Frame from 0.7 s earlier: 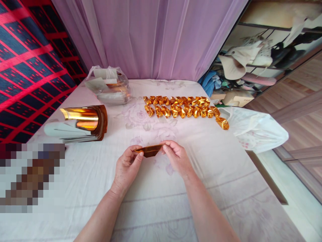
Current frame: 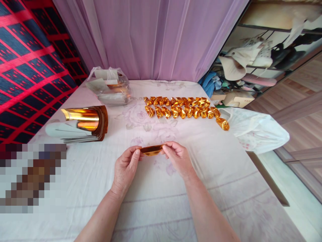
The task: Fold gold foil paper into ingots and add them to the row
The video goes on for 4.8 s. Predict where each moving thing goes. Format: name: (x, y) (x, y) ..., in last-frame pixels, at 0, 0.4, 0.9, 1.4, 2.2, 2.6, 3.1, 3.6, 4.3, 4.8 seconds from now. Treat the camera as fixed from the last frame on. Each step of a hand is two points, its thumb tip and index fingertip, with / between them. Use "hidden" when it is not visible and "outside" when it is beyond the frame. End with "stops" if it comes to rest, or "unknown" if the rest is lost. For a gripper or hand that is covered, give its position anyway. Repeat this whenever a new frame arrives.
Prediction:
left hand: (140, 150)/(141, 148) (140, 151)/(141, 149) (141, 151)/(140, 146) (142, 152)/(141, 147) (140, 154)/(140, 148) (139, 153)/(138, 149) (141, 153)/(140, 153) (140, 153)/(140, 152) (139, 153)/(140, 154) (140, 153)/(140, 157)
right hand: (163, 146)/(161, 147) (164, 145)/(162, 149) (161, 149)/(160, 147) (161, 149)/(158, 143) (161, 149)/(157, 145) (160, 150)/(155, 146) (159, 149)/(156, 146) (159, 149)/(155, 147) (159, 150)/(158, 154) (160, 150)/(159, 156)

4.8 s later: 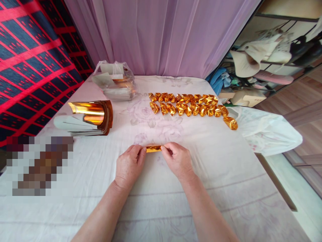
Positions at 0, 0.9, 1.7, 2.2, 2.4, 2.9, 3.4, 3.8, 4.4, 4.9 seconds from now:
left hand: (143, 149)/(143, 152) (143, 149)/(144, 153) (144, 150)/(144, 154) (143, 151)/(145, 156) (143, 150)/(145, 156) (145, 151)/(145, 159) (146, 151)/(145, 160) (146, 151)/(145, 159) (145, 150)/(145, 159) (147, 152)/(147, 159)
right hand: (164, 146)/(163, 152) (164, 147)/(163, 153) (164, 147)/(164, 155) (163, 148)/(166, 158) (162, 149)/(166, 158) (162, 149)/(166, 158) (163, 148)/(166, 158) (163, 148)/(166, 158) (165, 146)/(168, 157) (164, 148)/(162, 155)

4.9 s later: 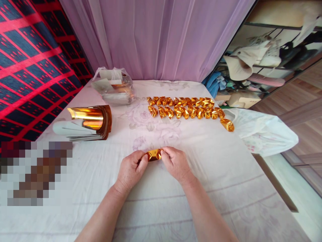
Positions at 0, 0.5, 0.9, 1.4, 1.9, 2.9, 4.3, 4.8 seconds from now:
folded gold foil ingot: (154, 155) (153, 155) (153, 155) (153, 155) (154, 155) (165, 139) (219, 127) (219, 127)
left hand: (146, 156)/(147, 163) (144, 155)/(146, 161) (145, 155)/(146, 161) (145, 155)/(146, 161) (144, 155)/(145, 161) (142, 151)/(143, 152) stops
right hand: (163, 151)/(161, 159) (162, 152)/(161, 159) (161, 152)/(160, 159) (161, 152)/(161, 161) (162, 153)/(164, 161) (171, 145)/(173, 141) (224, 134)/(220, 135) unknown

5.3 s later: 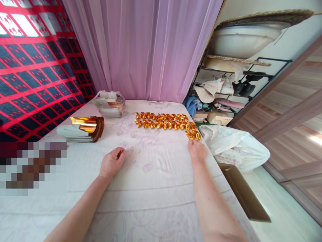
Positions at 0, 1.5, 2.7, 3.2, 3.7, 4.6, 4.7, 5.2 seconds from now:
gold foil paper sheet: hidden hidden (90, 129) (91, 129) (98, 130) (118, 160) (119, 160) (122, 161)
left hand: (124, 152)/(125, 153) (122, 153)/(124, 155) (77, 149)/(82, 154) (78, 149)/(84, 153) (80, 148)/(86, 153) (117, 172)/(118, 159) (117, 174)/(118, 159) (118, 180)/(118, 157)
right hand: (192, 140)/(192, 142) (182, 147)/(183, 149) (91, 136)/(89, 135) (92, 135)/(94, 136) (106, 134)/(106, 136) (123, 156)/(117, 151) (119, 158)/(115, 150) unknown

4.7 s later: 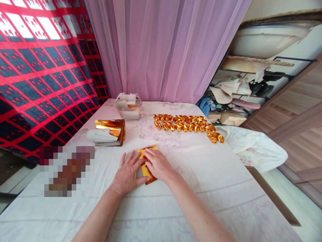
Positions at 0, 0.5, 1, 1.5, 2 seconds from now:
gold foil paper sheet: (147, 164) (149, 165) (152, 164) (153, 165) (155, 136)
left hand: (147, 178)/(145, 162) (149, 184)/(145, 161) (150, 184)/(146, 159) (149, 184)/(146, 159) (146, 172)/(140, 150)

